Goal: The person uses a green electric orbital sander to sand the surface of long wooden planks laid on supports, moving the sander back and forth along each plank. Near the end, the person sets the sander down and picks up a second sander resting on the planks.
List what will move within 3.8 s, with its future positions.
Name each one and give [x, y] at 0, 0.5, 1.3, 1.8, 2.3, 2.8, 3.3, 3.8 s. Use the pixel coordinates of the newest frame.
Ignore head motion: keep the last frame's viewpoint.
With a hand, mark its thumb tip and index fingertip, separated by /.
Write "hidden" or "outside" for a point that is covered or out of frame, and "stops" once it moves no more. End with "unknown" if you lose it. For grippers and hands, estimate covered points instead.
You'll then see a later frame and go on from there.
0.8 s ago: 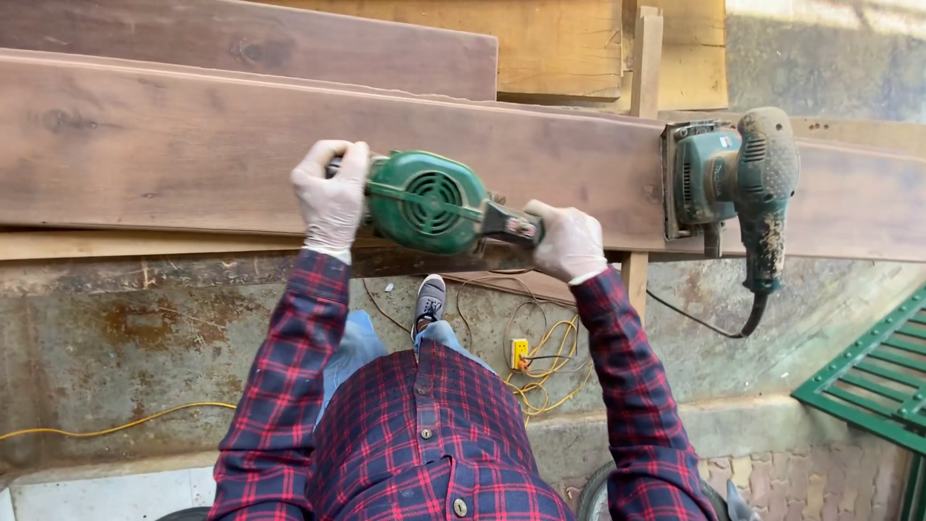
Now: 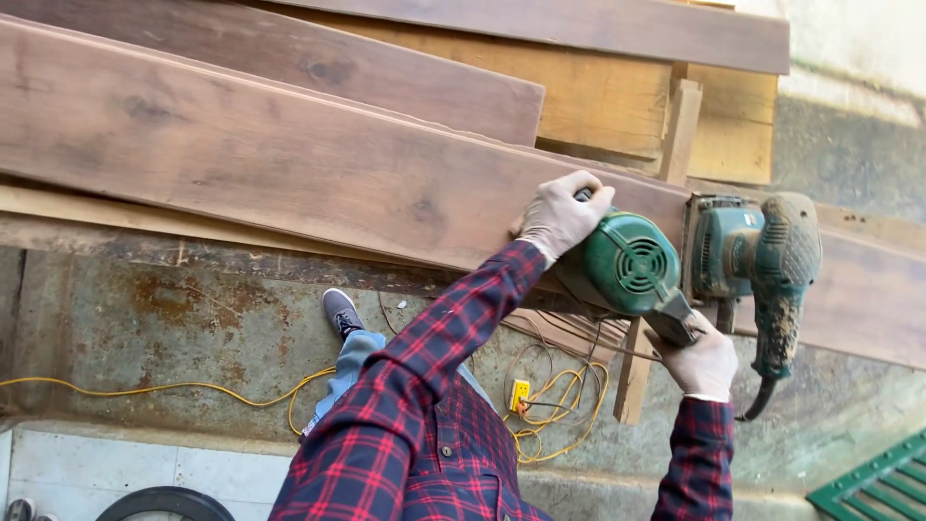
green round-top electric sander: [632, 265] [619, 228] [417, 170] [333, 186] [409, 205] [525, 207] [591, 211] [570, 214]
left hand: [608, 187]/[600, 189] [605, 150]/[595, 154] [369, 92]/[363, 102] [279, 104]/[280, 115] [364, 128]/[362, 135] [500, 130]/[492, 137] [580, 131]/[564, 142] [575, 134]/[564, 138]
right hand: [645, 332]/[671, 315] [632, 308]/[662, 293] [471, 247]/[492, 223] [405, 257]/[427, 236] [469, 272]/[515, 211] [572, 278]/[607, 256] [614, 284]/[684, 276] [597, 302]/[614, 280]

